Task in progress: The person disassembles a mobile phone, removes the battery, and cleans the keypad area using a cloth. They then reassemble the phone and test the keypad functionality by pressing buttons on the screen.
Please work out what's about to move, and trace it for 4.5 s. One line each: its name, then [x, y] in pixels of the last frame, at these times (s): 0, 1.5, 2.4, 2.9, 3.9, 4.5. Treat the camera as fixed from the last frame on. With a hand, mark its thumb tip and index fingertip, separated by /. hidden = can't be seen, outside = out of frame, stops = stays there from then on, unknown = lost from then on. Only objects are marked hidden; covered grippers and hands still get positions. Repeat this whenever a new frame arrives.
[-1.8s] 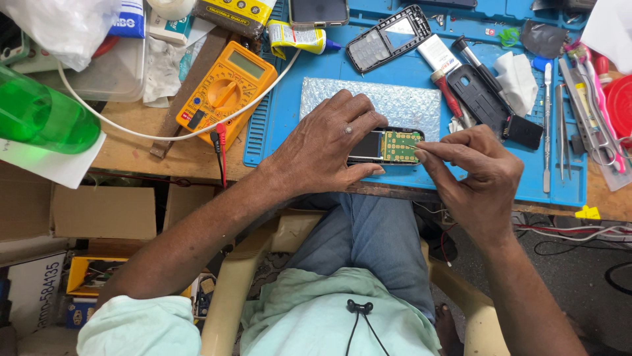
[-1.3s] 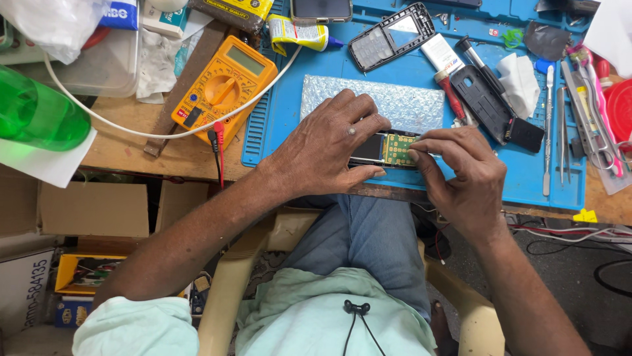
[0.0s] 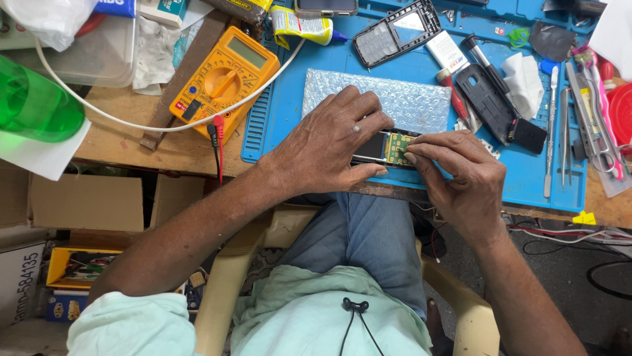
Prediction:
opened black keypad phone body: [385, 148] [389, 131] [381, 129] stops
small metal scalpel blade: [404, 151] [546, 170] stops
left hand: [380, 175]/[387, 126] [378, 159]/[388, 100] [207, 8]/outside [263, 102]/[261, 92] [308, 130]/[298, 89] [312, 119]/[303, 81]
right hand: [409, 156]/[412, 149] [575, 148]/[585, 139] [549, 157]/[557, 140] outside outside [555, 28]/[562, 7]

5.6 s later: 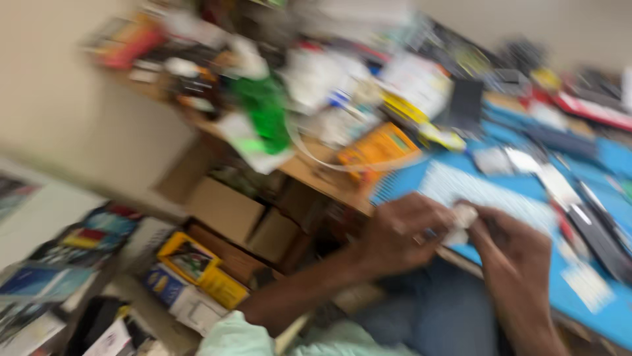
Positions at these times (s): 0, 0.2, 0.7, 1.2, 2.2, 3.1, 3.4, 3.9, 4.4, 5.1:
white cleaning tissue: [460, 222] [385, 172] [289, 62] [282, 79] [256, 69] [554, 281] [506, 253] stops
left hand: [448, 228]/[451, 216] [373, 183]/[377, 172] [257, 48]/[267, 59] [213, 57]/[227, 37] [265, 88]/[245, 51] unknown
right hand: [465, 218]/[459, 202] [403, 169]/[406, 155] [300, 46]/[297, 37] [276, 51]/[280, 43] [266, 71]/[267, 54] [560, 289]/[563, 276] [519, 272]/[506, 249] [516, 270]/[508, 244] [516, 267]/[506, 239] [520, 269]/[505, 246]

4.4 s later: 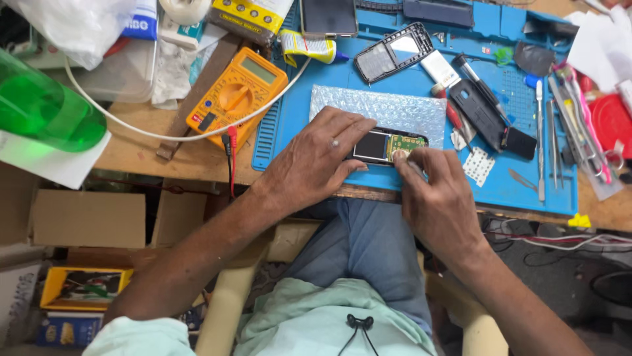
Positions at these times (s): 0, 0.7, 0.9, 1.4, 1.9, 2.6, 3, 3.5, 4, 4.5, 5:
opened black keypad phone body: [387, 147] [382, 146] [382, 146] [382, 146] [392, 145] [372, 150] [372, 150] [385, 157] [388, 131] [425, 128] [441, 106]
white cleaning tissue: [400, 156] [402, 149] [399, 148] [429, 150] [528, 126] stops
white keypad dome sheet: [479, 166] [479, 166] [479, 166] [480, 165] [482, 163] [493, 173] [519, 171] [503, 158] [497, 149] [500, 140] [492, 137]
left hand: [360, 165]/[371, 117] [359, 166]/[368, 117] [357, 168]/[368, 120] [357, 167]/[365, 118] [367, 169]/[383, 107] [482, 191]/[506, 147] [500, 178]/[511, 174] [374, 181]/[394, 119] [361, 133]/[404, 96] [419, 103]/[459, 62] [461, 65]/[477, 47]
right hand: [411, 171]/[395, 145] [417, 168]/[396, 153] [414, 169]/[395, 150] [457, 159]/[439, 145] [490, 180]/[498, 158] [492, 183]/[504, 162] [541, 178]/[533, 161] [511, 176]/[513, 161] [510, 161]/[506, 154] [504, 158]/[502, 150] [496, 157]/[499, 145]

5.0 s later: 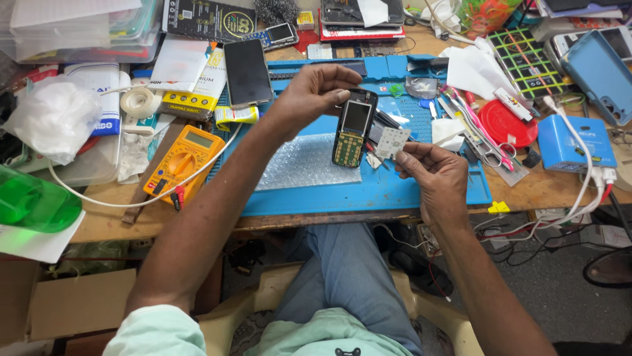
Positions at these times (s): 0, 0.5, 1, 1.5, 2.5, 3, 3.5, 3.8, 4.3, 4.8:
opened black keypad phone body: [354, 128] [360, 156] [353, 153] [348, 149] stops
white keypad dome sheet: [392, 142] [390, 148] [377, 167] [356, 170] [351, 170] stops
left hand: [349, 95]/[359, 80] [348, 128]/[355, 108] [332, 180]/[338, 135] [327, 190]/[331, 169] [315, 197]/[333, 177] [326, 205]/[337, 178] [321, 204]/[338, 179] [318, 202]/[339, 179] stops
right hand: [400, 157]/[402, 148] [397, 157]/[398, 154] [387, 174]/[392, 164] [367, 182]/[366, 170] [363, 182]/[361, 172] [359, 181]/[358, 170] [356, 185]/[355, 172] [356, 184]/[355, 173] [354, 185]/[352, 171] [356, 184]/[358, 166]

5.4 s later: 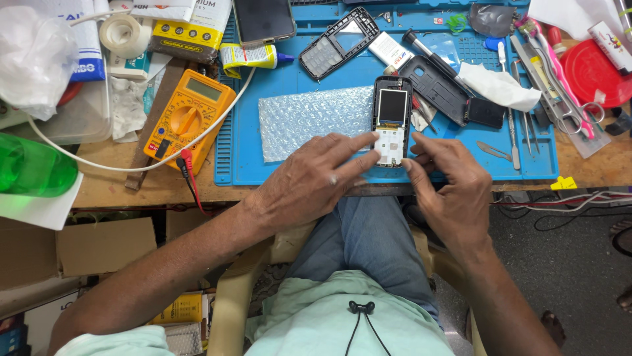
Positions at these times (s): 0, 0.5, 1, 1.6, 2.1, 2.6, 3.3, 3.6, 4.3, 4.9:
opened black keypad phone body: [391, 122] [407, 132] [414, 227] [394, 258] [387, 262] [387, 259] [388, 253] [389, 253] [380, 244] [389, 241]
white keypad dome sheet: [389, 145] [401, 161] [403, 257] [389, 287] [381, 290] [380, 289] [381, 280] [381, 280] [373, 270] [373, 262]
left hand: [353, 180]/[374, 153] [393, 164]/[387, 126] [400, 266]/[399, 229] [384, 294]/[384, 260] [372, 291]/[376, 264] [372, 290]/[375, 262] [372, 290]/[371, 253] [373, 289]/[373, 252] [366, 281]/[362, 241] [368, 313]/[362, 283]
right hand: [404, 163]/[411, 135] [407, 179]/[428, 136] [410, 264]/[417, 231] [394, 298]/[397, 268] [387, 300]/[390, 274] [391, 288]/[390, 274] [384, 286]/[386, 267] [384, 283]/[385, 269] [376, 279]/[377, 255] [380, 275]/[379, 252]

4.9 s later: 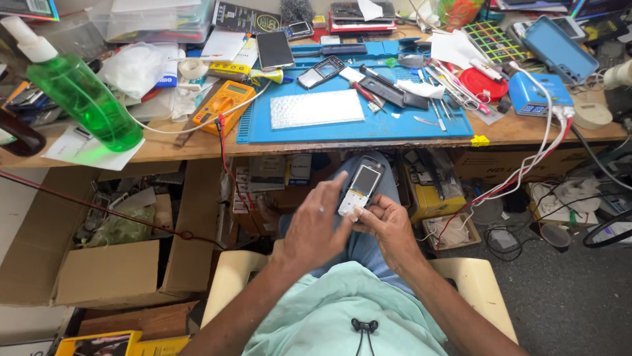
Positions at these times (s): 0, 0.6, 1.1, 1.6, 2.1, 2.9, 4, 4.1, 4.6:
opened black keypad phone body: [361, 189] [368, 178] [351, 166] [332, 138] [341, 155] [358, 161] [378, 152] [390, 157] [389, 198]
white keypad dome sheet: [352, 205] [353, 191] hidden hidden hidden hidden [367, 170] [378, 175] [384, 215]
black phone battery: [416, 101] [416, 101] [416, 101] [422, 86] [415, 146] [348, 175] hidden hidden hidden
left hand: [348, 215]/[340, 175] [352, 210]/[348, 192] [338, 189]/[334, 184] [311, 157]/[314, 158] [320, 171]/[323, 173] [330, 177]/[337, 182] [369, 191]/[362, 173] [373, 193]/[366, 173] [387, 216]/[383, 206]
right hand: [358, 210]/[356, 200] [356, 198]/[356, 191] [387, 167]/[383, 164] [432, 89]/[429, 82] [426, 145]/[423, 136] [376, 179]/[349, 166] [369, 179]/[368, 164] [381, 182]/[377, 167] [394, 218]/[388, 206]

